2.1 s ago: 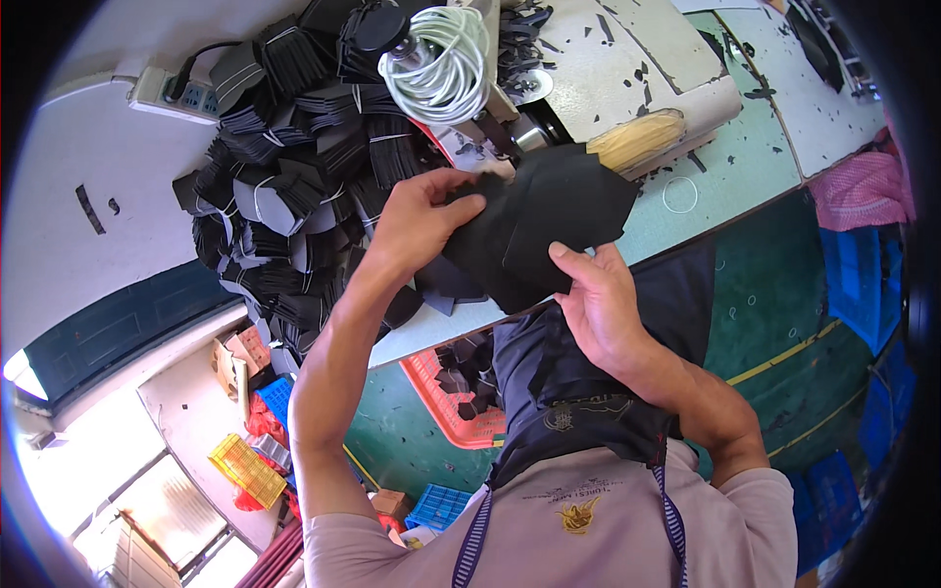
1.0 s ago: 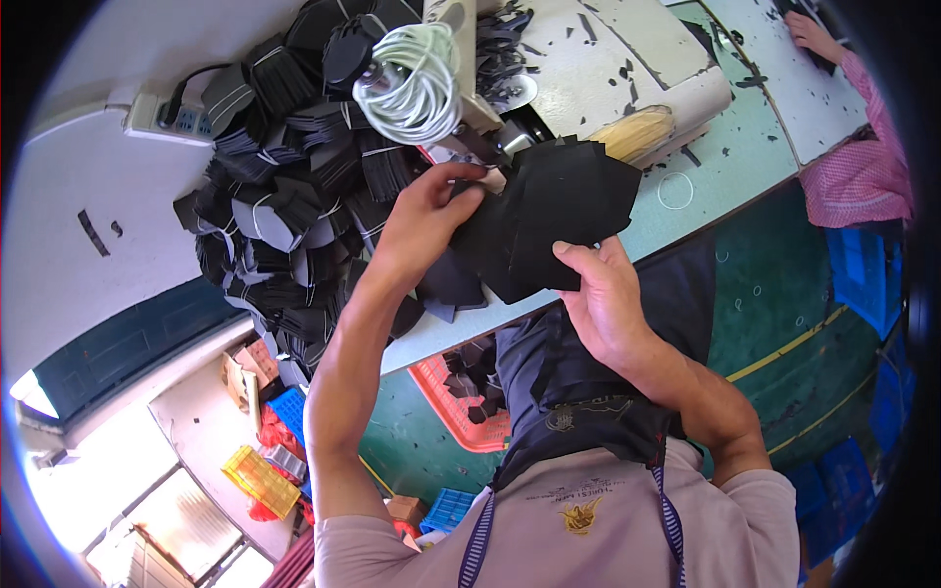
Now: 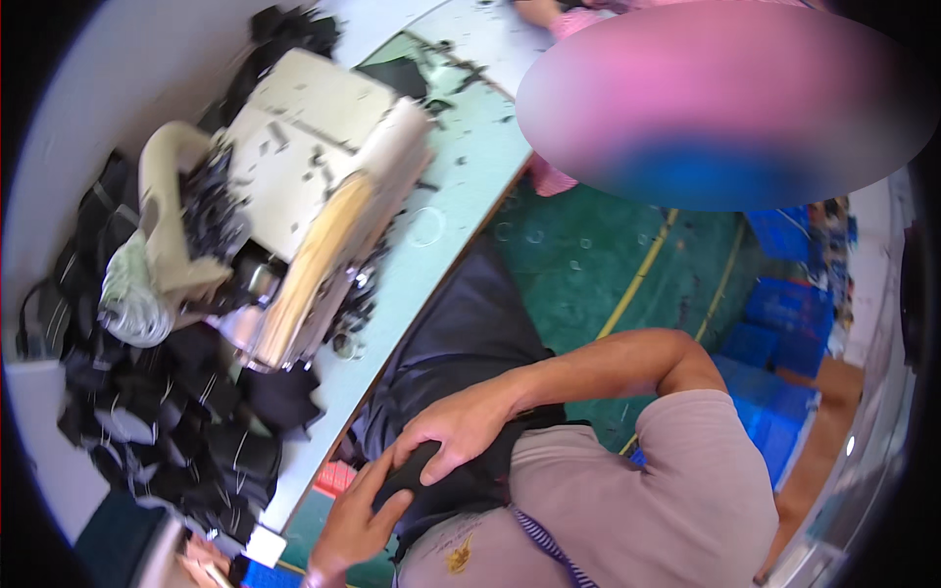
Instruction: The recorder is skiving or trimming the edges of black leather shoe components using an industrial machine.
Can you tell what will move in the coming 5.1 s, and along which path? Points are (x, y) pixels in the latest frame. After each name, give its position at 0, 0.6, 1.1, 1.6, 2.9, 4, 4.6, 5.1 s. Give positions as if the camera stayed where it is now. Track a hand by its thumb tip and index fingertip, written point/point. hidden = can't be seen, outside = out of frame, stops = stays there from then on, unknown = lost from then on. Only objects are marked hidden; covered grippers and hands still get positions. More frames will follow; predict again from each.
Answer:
stack of black leather pieces: (419, 478) (273, 381) (264, 376) (259, 380) (265, 363) (302, 280) (312, 294) (297, 225)
stack of black leather pieces: (282, 397) (282, 397) (282, 397) (282, 397) (282, 397) (282, 397) (282, 397) (285, 376)
left hand: (409, 499)/(393, 453) (267, 357)/(266, 346) (258, 347)/(263, 335) (254, 341)/(256, 337) (255, 333)/(256, 323) (255, 333)/(256, 328) (255, 317)/(255, 319) (289, 389)/(256, 407)
right hand: (433, 483)/(401, 465) (306, 315)/(312, 307) (327, 255)/(283, 238) (314, 251)/(289, 247) (340, 243)/(307, 243) (339, 231)/(308, 232) (340, 240)/(304, 253) (353, 203)/(303, 189)

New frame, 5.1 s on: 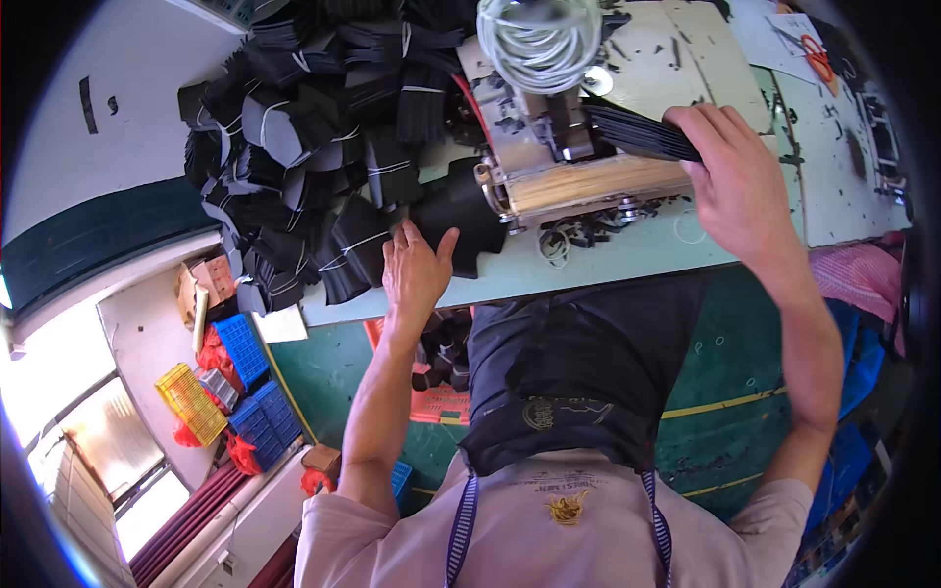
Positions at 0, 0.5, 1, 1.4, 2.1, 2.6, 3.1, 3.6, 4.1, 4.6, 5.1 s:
stack of black leather pieces: (644, 134) (741, 196) (745, 211) stops
stack of black leather pieces: (456, 220) (451, 231) (450, 229) (461, 309) (484, 355) (525, 254) (555, 217) (576, 212) (583, 202) (590, 202) (599, 203)
left hand: (452, 235)/(402, 222) (454, 228)/(394, 213) (451, 252)/(419, 212) (453, 294)/(447, 249) (479, 357)/(492, 245) (510, 193)/(511, 171) (520, 169)/(511, 158) (513, 166)/(501, 154) (518, 158)/(508, 152) (513, 162)/(504, 150) (513, 165)/(506, 159)
right hand: (695, 167)/(678, 118) (743, 211)/(766, 209) (596, 268)/(596, 248) (497, 296)/(483, 270) (508, 355)/(480, 322) (535, 257)/(532, 237) (576, 223)/(567, 208) (584, 226)/(584, 203) (589, 228)/(592, 204) (592, 233)/(599, 202) (600, 241)/(604, 201)

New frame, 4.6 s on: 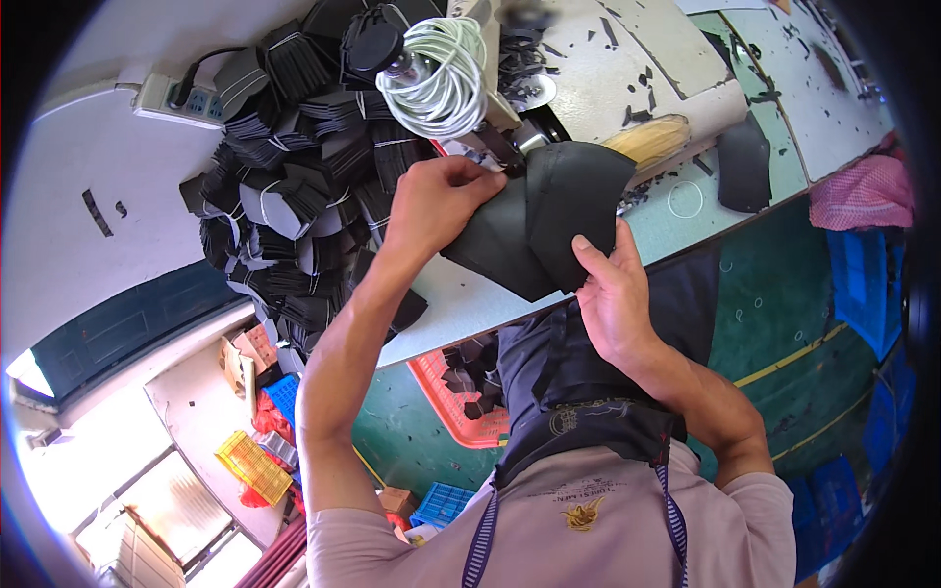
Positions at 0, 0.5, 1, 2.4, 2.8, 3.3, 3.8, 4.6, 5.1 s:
stack of black leather pieces: (541, 218) (545, 218) (554, 217) (534, 257) (511, 234) (539, 219) (543, 217) (551, 206) (561, 202)
left hand: (491, 186)/(484, 176) (491, 191)/(486, 185) (493, 189)/(485, 176) (498, 242)/(500, 204) (490, 189)/(480, 191) (502, 188)/(488, 182) (496, 190)/(492, 180) (506, 185)/(492, 175) (502, 195)/(490, 179)
right hand: (580, 237)/(584, 203) (590, 243)/(588, 201) (593, 244)/(589, 199) (565, 242)/(564, 217) (567, 214)/(563, 206) (593, 211)/(600, 190) (606, 211)/(615, 190) (613, 215)/(618, 198) (621, 217)/(620, 195)

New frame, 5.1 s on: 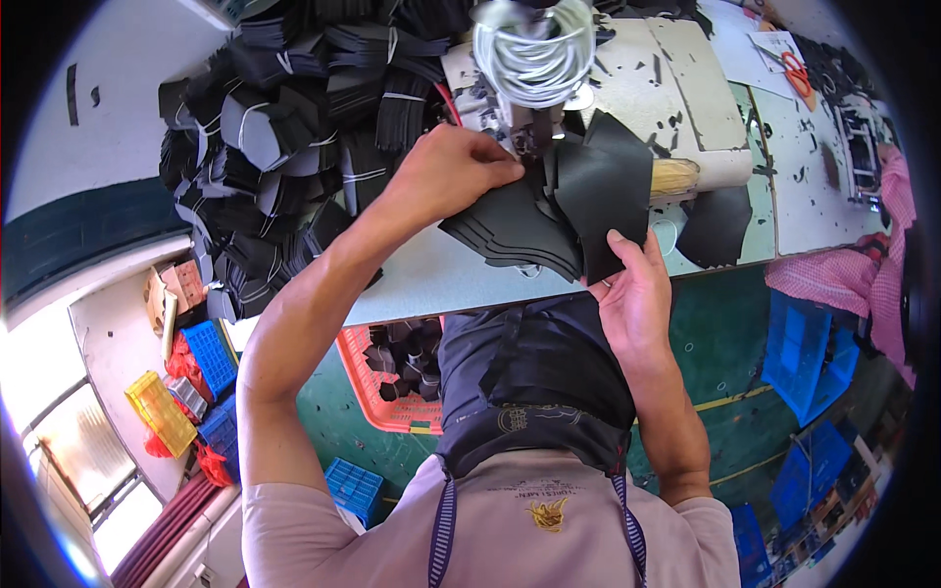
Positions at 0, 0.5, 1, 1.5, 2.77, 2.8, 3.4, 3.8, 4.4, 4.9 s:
stack of black leather pieces: (559, 206) (566, 205) (575, 204) (588, 198) (516, 402) (517, 404) (516, 262) (475, 217) (497, 212) (498, 208)
left hand: (503, 183)/(492, 164) (493, 182)/(486, 178) (492, 189)/(480, 182) (489, 183)/(483, 175) (514, 418)/(504, 375) (505, 419)/(497, 375) (501, 253)/(517, 217) (499, 178)/(475, 187) (511, 177)/(493, 167) (500, 183)/(492, 173)
right hand: (615, 236)/(616, 216) (619, 233)/(619, 213) (622, 235)/(623, 210) (627, 233)/(630, 208) (534, 396)/(522, 361) (536, 402)/(525, 364) (545, 246)/(545, 231) (612, 167)/(605, 133) (615, 180)/(603, 160) (612, 171)/(591, 151)

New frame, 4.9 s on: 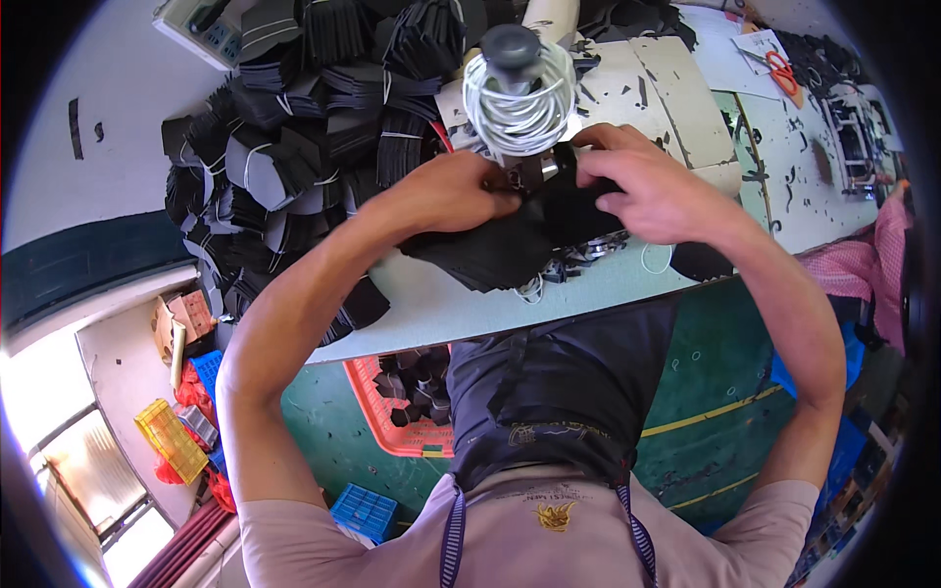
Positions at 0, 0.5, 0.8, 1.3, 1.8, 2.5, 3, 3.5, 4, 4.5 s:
stack of black leather pieces: (701, 262) (701, 262) (701, 262) (701, 262) (701, 262) (701, 262) (701, 262) (701, 262) (701, 262) (706, 231)
stack of black leather pieces: (500, 240) (501, 240) (506, 241) (517, 235) (567, 211) (602, 218) (611, 251) (593, 242) (574, 284) (567, 340)
left hand: (501, 215)/(493, 205) (506, 215)/(497, 202) (501, 210)/(488, 199) (509, 213)/(500, 206) (498, 220)/(494, 204) (492, 215)/(481, 208) (493, 234)/(502, 218) (489, 214)/(475, 213) (518, 251)/(536, 277) (565, 335)/(566, 305)
right hand: (607, 199)/(586, 180) (609, 190)/(585, 176) (624, 198)/(602, 189) (615, 191)/(580, 175) (615, 198)/(590, 177) (648, 204)/(611, 177) (641, 240)/(606, 205) (625, 236)/(590, 207) (645, 290)/(598, 250) (700, 244)/(747, 235)

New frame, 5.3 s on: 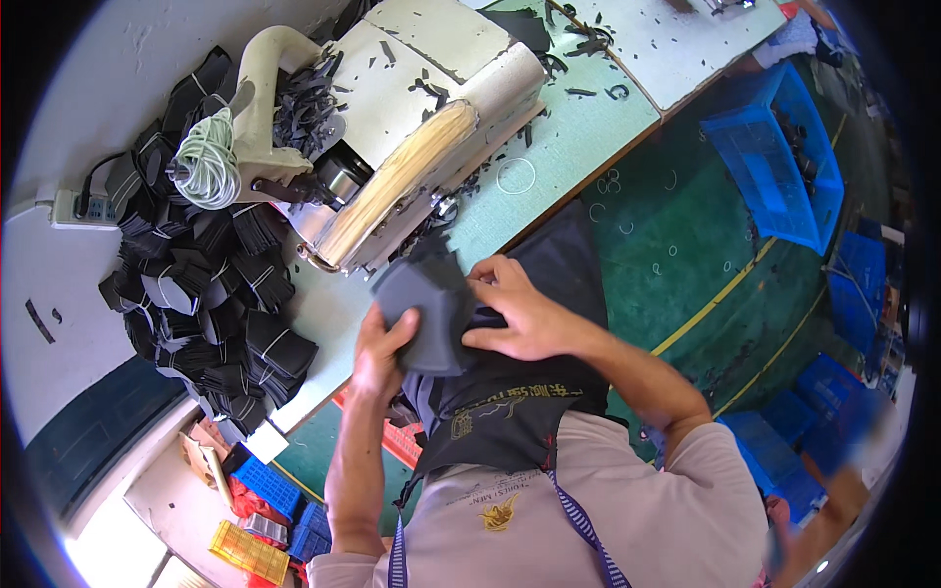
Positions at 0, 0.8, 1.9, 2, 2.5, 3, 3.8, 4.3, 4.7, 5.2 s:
stack of black leather pieces: (448, 301) (413, 366) (384, 401) (357, 398) hidden hidden hidden hidden hidden hidden
stack of black leather pieces: (419, 313) (375, 373) (404, 397) (388, 387) hidden hidden hidden hidden hidden hidden
banded bundle of black leather pieces: (279, 344) (279, 344) (279, 344) (279, 344) (279, 344) (257, 353) (358, 367) (383, 367) (376, 364) (377, 321)
white rubber band: (516, 175) hidden (403, 351) (437, 361) hidden hidden hidden hidden hidden hidden
left hand: (418, 314)/(412, 283) (366, 388)/(374, 372) (406, 419)/(414, 371) (404, 399)/(398, 354) (353, 417)/(328, 405) (297, 344)/(268, 362) (396, 378)/(378, 358) (428, 389)/(392, 369) (425, 385)/(374, 360) (390, 367)/(370, 335)
right hand: (479, 319)/(460, 277) (407, 342)/(400, 330) (410, 362)/(405, 353) (421, 377)/(391, 355) (389, 399)/(376, 376) (390, 379)/(380, 362) (366, 350)/(357, 340) (408, 360)/(402, 364) (412, 356)/(413, 347) (370, 360)/(379, 354)

